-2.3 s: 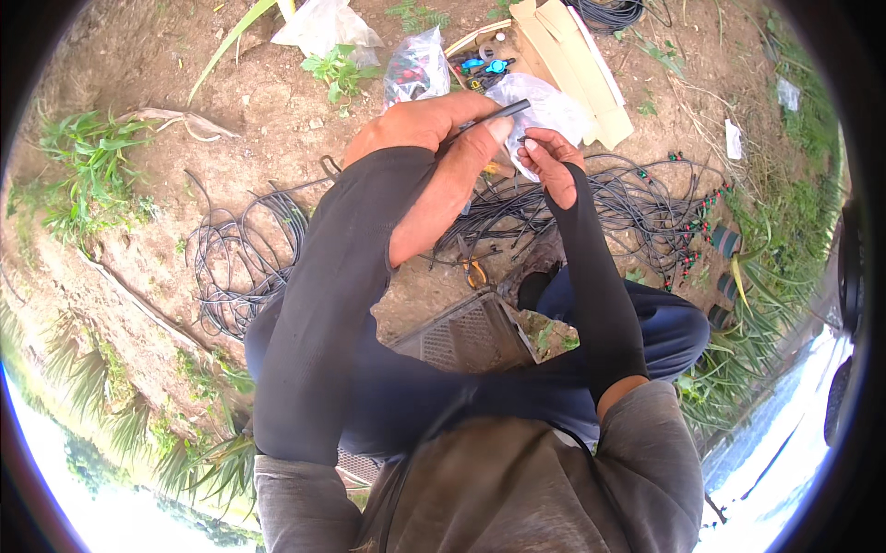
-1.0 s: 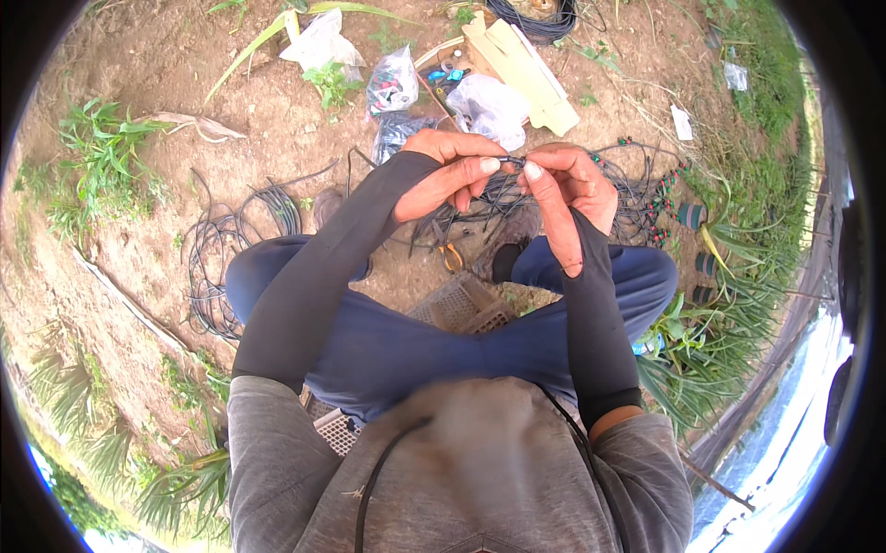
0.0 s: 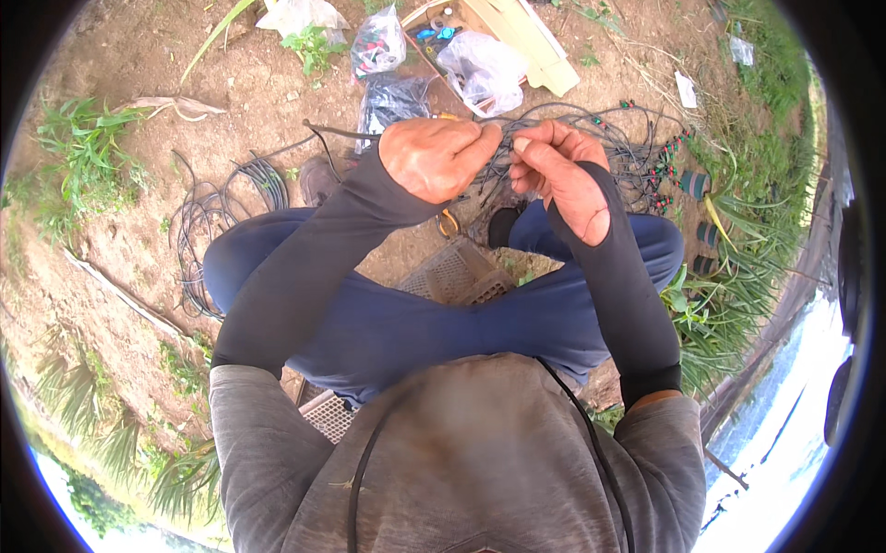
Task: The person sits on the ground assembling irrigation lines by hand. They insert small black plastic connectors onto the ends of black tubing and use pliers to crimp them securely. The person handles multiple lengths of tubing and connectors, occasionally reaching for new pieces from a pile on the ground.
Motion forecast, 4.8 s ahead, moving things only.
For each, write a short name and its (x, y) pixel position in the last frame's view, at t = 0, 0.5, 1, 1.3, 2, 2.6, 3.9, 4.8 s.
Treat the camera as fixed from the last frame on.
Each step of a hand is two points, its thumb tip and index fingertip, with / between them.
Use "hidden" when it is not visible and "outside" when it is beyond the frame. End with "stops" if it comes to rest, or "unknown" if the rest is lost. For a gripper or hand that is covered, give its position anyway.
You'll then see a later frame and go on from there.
length of black tubing: (346, 134) (319, 108) (359, 39) (374, 30) (368, 142) (387, 224) (394, 290) (397, 298)
small black connector: (507, 141) (463, 95) (438, 70) (441, 67) (408, 65) (513, 218) (509, 301) (512, 302)
yellow-handled pliers: (447, 221) (447, 221) (442, 228) (435, 226) (514, 198) (526, 266) (524, 328) (520, 336)
left hand: (469, 153)/(494, 129) (434, 104)/(450, 88) (421, 80)/(433, 50) (418, 79)/(428, 50) (399, 78)/(402, 70) (505, 232)/(505, 230) (504, 312)/(506, 319) (490, 328)/(498, 314)
right hand: (524, 142)/(516, 144) (487, 113)/(468, 123) (445, 229)/(456, 221) (435, 235)/(445, 234) (529, 233)/(513, 204) (532, 304)/(507, 263) (516, 358)/(513, 307) (513, 365)/(505, 332)

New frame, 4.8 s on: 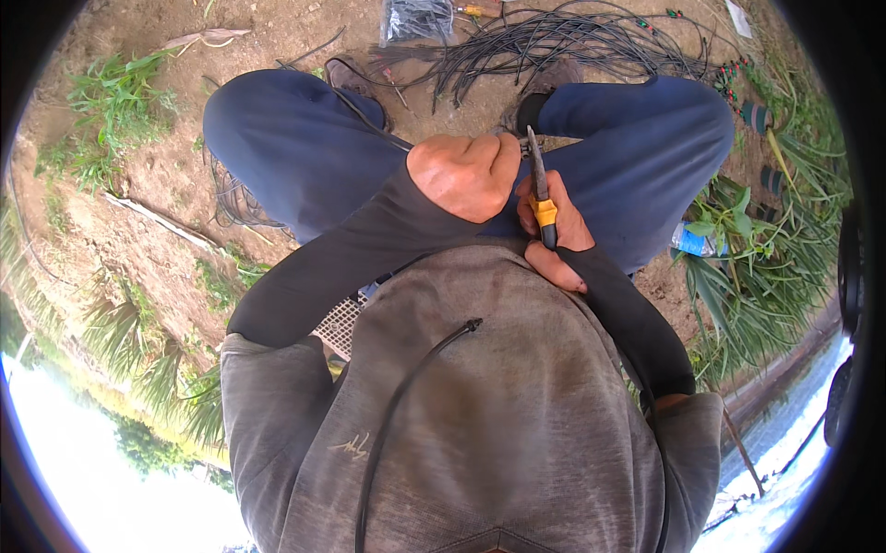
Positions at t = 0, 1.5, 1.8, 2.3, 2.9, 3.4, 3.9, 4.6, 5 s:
length of black tubing: (374, 126) (356, 125) (369, 121) (363, 121) (375, 124) (366, 117) (362, 118) (366, 121) (446, 106)
small black connector: (526, 148) (505, 160) (523, 142) (527, 138) (517, 147) (518, 139) (530, 132) hidden hidden
yellow-handled pliers: (544, 205) (534, 209) (543, 194) (543, 198) (537, 203) (537, 194) (535, 190) (554, 93) (502, 89)
left hand: (495, 173)/(502, 151) (478, 176)/(477, 171) (494, 152)/(487, 148) (512, 145)/(506, 144) (505, 138)/(504, 174) (504, 145)/(505, 151) (506, 150)/(519, 130) (524, 91)/(503, 125) (465, 54)/(443, 62)
right hand: (536, 242)/(523, 195) (535, 246)/(517, 202) (538, 239)/(521, 191) (535, 242)/(523, 194) (534, 236)/(528, 190) (530, 237)/(516, 185) (528, 233)/(512, 176) (524, 106)/(540, 80) (487, 103)/(493, 92)

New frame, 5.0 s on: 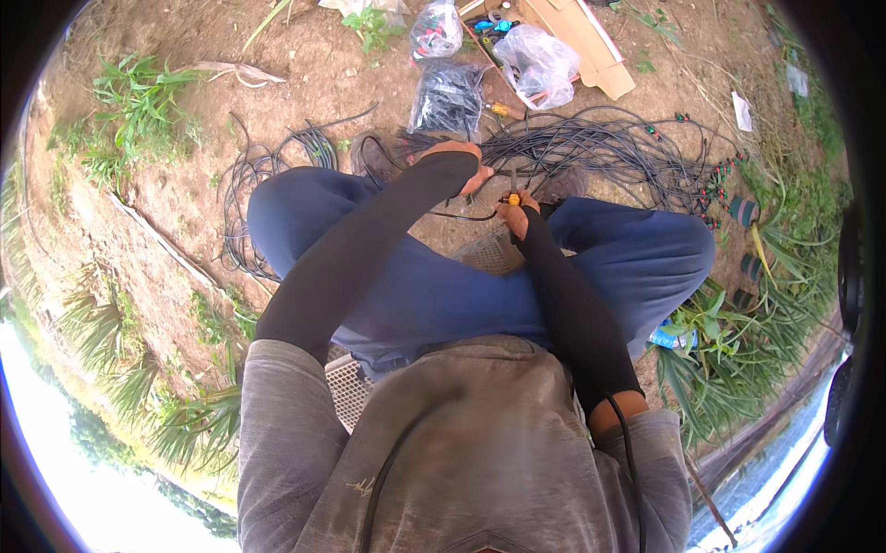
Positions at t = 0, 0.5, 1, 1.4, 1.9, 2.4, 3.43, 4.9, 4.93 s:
length of black tubing: (464, 217) (460, 218) (458, 227) (449, 138) (356, 103) (344, 103) (349, 108) (445, 125) (449, 136)
left hand: (489, 171)/(467, 172) (477, 141)/(468, 126) (469, 141)/(464, 132) (448, 98)/(437, 97) (464, 53)/(460, 48) (465, 53)/(456, 45) (472, 60)/(462, 54) (445, 41)/(432, 39) (446, 44)/(434, 42)
right hand: (496, 206)/(503, 196) (503, 214)/(516, 208) (464, 104)/(458, 92) (445, 58)/(432, 49) (444, 53)/(434, 46) (428, 57)/(416, 50) (429, 52)/(427, 51) (482, 76)/(475, 79) (487, 86)/(480, 88)

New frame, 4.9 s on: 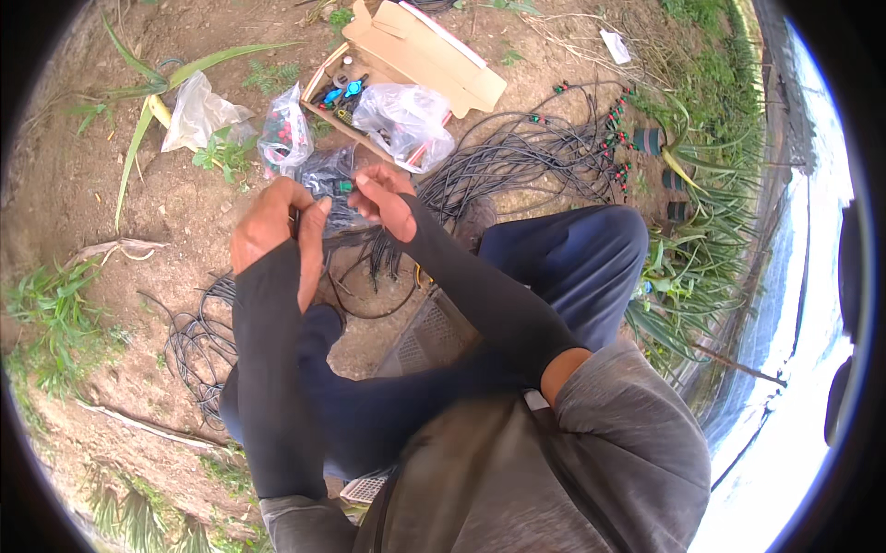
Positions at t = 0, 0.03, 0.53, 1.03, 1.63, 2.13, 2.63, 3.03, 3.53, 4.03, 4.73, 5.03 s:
length of black tubing: (367, 315) (375, 319) (426, 355) (480, 386) (476, 416) (457, 408) (473, 414) (472, 419) (467, 424) (465, 420) (464, 383) (451, 389)
green and red sprinkler head: (343, 187) (355, 198) (461, 293) (488, 347) (490, 357) (442, 354) (451, 396) (450, 402) (445, 405) (448, 403) (437, 400) (460, 271)
black sprinkler holder clip: hidden hidden hidden hidden hidden (488, 347) (478, 368) (478, 367) (476, 373) (483, 386) (469, 387) (484, 298)
left hand: (320, 207)/(305, 211) (322, 207)/(308, 210) (403, 263)/(410, 255) (481, 349)/(475, 339) (490, 380)/(485, 354) (436, 374)/(437, 348) (450, 399)/(448, 388) (459, 403)/(454, 392) (471, 405)/(462, 395) (476, 404)/(464, 399) (464, 400)/(450, 388) (464, 330)/(446, 277)
right hand: (363, 179)/(357, 181) (374, 191)/(366, 191) (477, 293)/(466, 285) (496, 350)/(485, 337) (486, 387)/(474, 339) (500, 358)/(483, 348) (491, 378)/(478, 371) (482, 382)/(476, 372) (478, 386)/(478, 382) (478, 399)/(474, 396) (462, 399)/(455, 395) (473, 309)/(456, 302)

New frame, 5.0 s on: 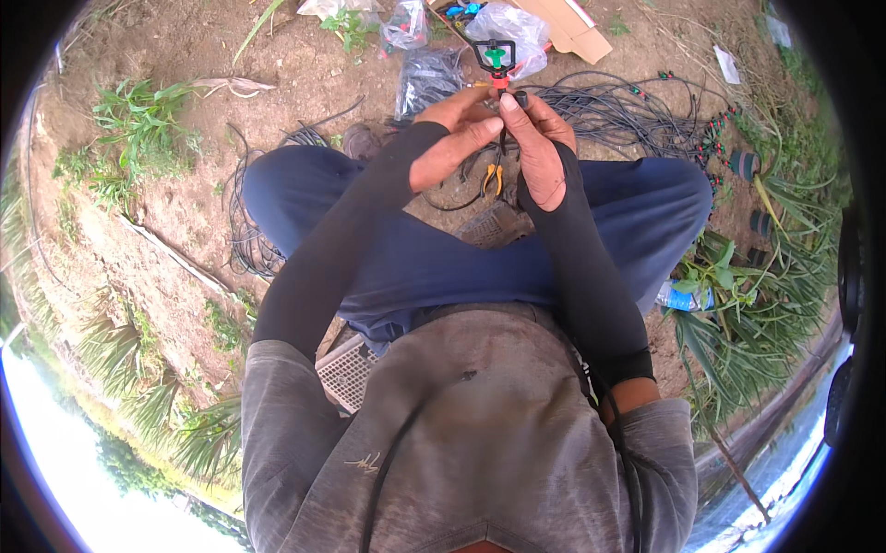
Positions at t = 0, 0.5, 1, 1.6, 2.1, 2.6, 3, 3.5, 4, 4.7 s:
length of black tubing: (464, 205) (427, 134) (427, 48) (399, 58) (389, 89) (440, 170) (455, 211) (463, 231) (463, 223) (459, 214)
yellow-handled pliers: (494, 176) (494, 176) (498, 196) (484, 191) (478, 179) (532, 115) (534, 172) (518, 206) (511, 215) (520, 268)
green and red sprinkler head: (497, 61) outside outside outside outside (469, 17) (478, 58) (503, 111) (505, 144) (527, 219)
black sprinkler holder clip: (518, 100) (462, 20) outside outside outside (448, 53) (453, 103) (468, 154) (473, 181) (492, 244)
left hand: (491, 119)/(491, 89) (443, 33)/(461, 37) outside/(451, 15) (397, 1)/(421, 11) outside/(409, 2) (436, 48)/(443, 69) (435, 101)/(440, 122) (451, 154)/(449, 170) (460, 179)/(448, 190) (482, 241)/(481, 231)
right hand: (504, 103)/(491, 99) (487, 137)/(491, 134) (494, 188)/(504, 183) (478, 188)/(482, 192) (481, 175)/(483, 185) (551, 150)/(533, 121) (552, 251)/(541, 203) (521, 257)/(512, 214) (515, 262)/(509, 208) (506, 303)/(506, 256)

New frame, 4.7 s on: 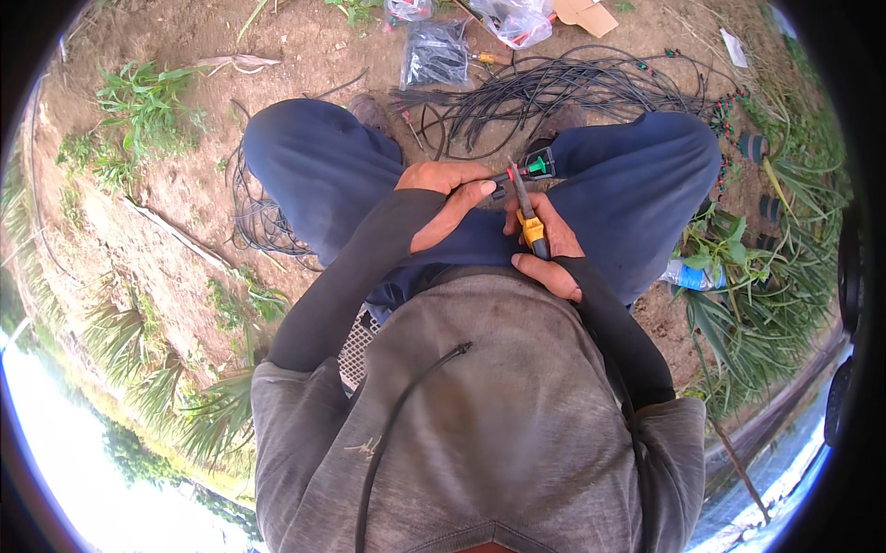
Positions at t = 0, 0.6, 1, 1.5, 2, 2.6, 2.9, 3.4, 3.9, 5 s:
length of black tubing: (464, 158) (464, 159) (456, 161) (455, 161) (456, 162) (455, 158) (448, 113) (470, 102) (479, 143) (676, 91)
yellow-handled pliers: (529, 223) (528, 234) (520, 240) (523, 234) (522, 237) (544, 194) (540, 178) (571, 152) (592, 108) (823, 183)
green and red sprinkler head: (534, 166) (535, 179) (518, 189) (522, 182) (524, 185) (471, 67) (423, 8) outside (549, 47) hidden
black sprinkler holder clip: (498, 189) hidden hidden hidden hidden (470, 110) (448, 42) (495, 42) (532, 96) hidden
left hand: (488, 185)/(487, 178) (498, 201)/(479, 207) (481, 209)/(463, 214) (486, 211)/(472, 212) (489, 200)/(484, 204) (458, 113)/(475, 119) (427, 53)/(459, 46) (460, 40)/(490, 56) (503, 81)/(516, 110) (412, 101)/(414, 92)
right hand: (514, 256)/(513, 208) (526, 264)/(515, 235) (523, 265)/(508, 233) (522, 265)/(507, 233) (521, 263)/(507, 230) (528, 224)/(519, 174) (523, 194)/(524, 162) (534, 155)/(553, 133) (551, 100)/(564, 80) unknown

